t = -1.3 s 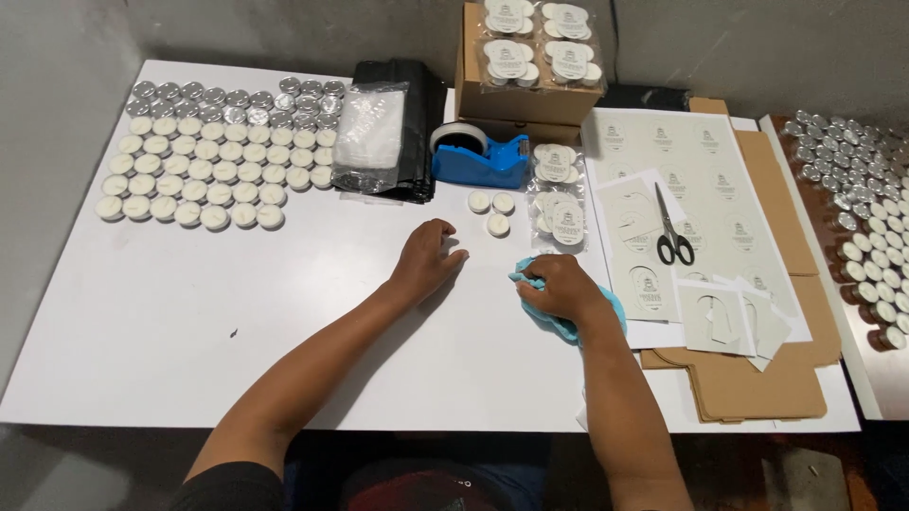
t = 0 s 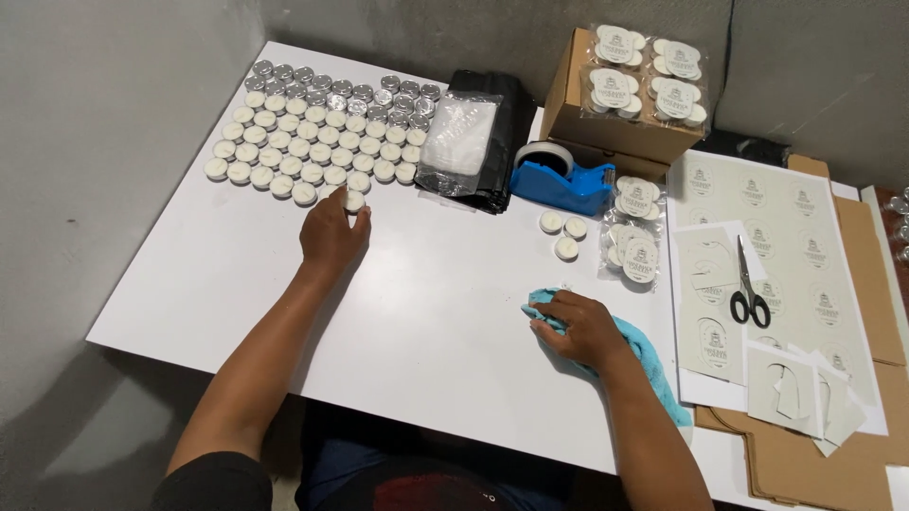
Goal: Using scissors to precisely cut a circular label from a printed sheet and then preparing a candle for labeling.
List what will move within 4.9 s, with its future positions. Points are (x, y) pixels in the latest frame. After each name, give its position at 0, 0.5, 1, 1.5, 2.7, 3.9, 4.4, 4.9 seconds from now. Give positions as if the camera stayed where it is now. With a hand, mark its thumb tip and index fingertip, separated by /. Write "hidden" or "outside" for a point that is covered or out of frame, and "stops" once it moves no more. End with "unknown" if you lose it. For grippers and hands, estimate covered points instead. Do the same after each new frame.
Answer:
white tealight candle: (352, 200) (359, 207) (423, 223) (499, 257) (518, 293) stops
left hand: (364, 210)/(343, 191) (366, 214)/(346, 199) (427, 232)/(410, 213) (495, 273)/(488, 250) (509, 309)/(514, 280) (516, 310)/(517, 285) (516, 308)/(515, 285) (515, 298)/(519, 271)
right hand: (532, 321)/(536, 311) (531, 319)/(533, 310) (535, 318)/(531, 307) (530, 299)/(524, 288) (537, 287)/(524, 271) (537, 288)/(523, 269) (533, 292)/(519, 273) (540, 288)/(531, 265)

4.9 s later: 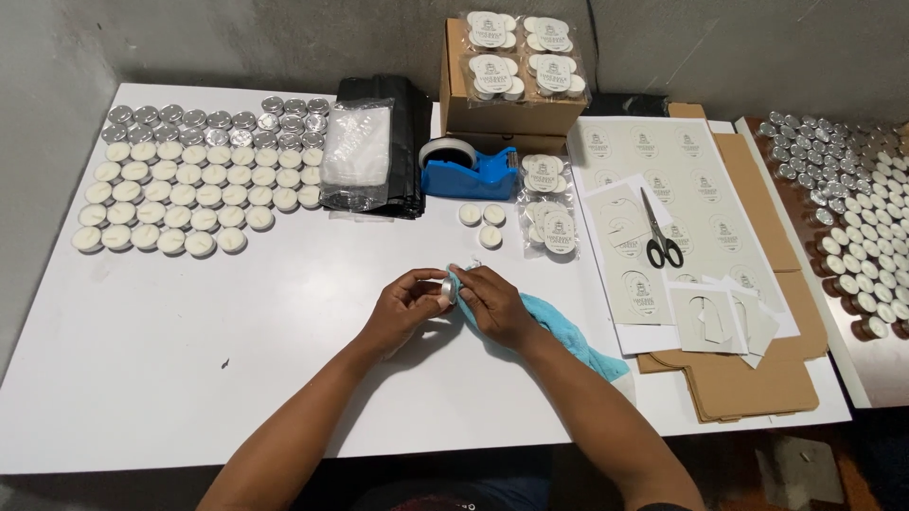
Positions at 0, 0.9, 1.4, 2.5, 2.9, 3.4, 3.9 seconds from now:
white tealight candle: (447, 291) (448, 286) (450, 281) (470, 236) stops
light blue cloth: (543, 319) (542, 316) (544, 321) (567, 314) (563, 315) stops
left hand: (446, 302)/(444, 274) (436, 289)/(446, 275) (446, 295)/(441, 270) (470, 250)/(457, 214) (452, 255)/(444, 237) (368, 244)/(346, 229) (392, 230)/(358, 201)
right hand: (465, 287)/(452, 267) (456, 302)/(446, 280) (461, 293)/(455, 274) (507, 301)/(507, 294) stops

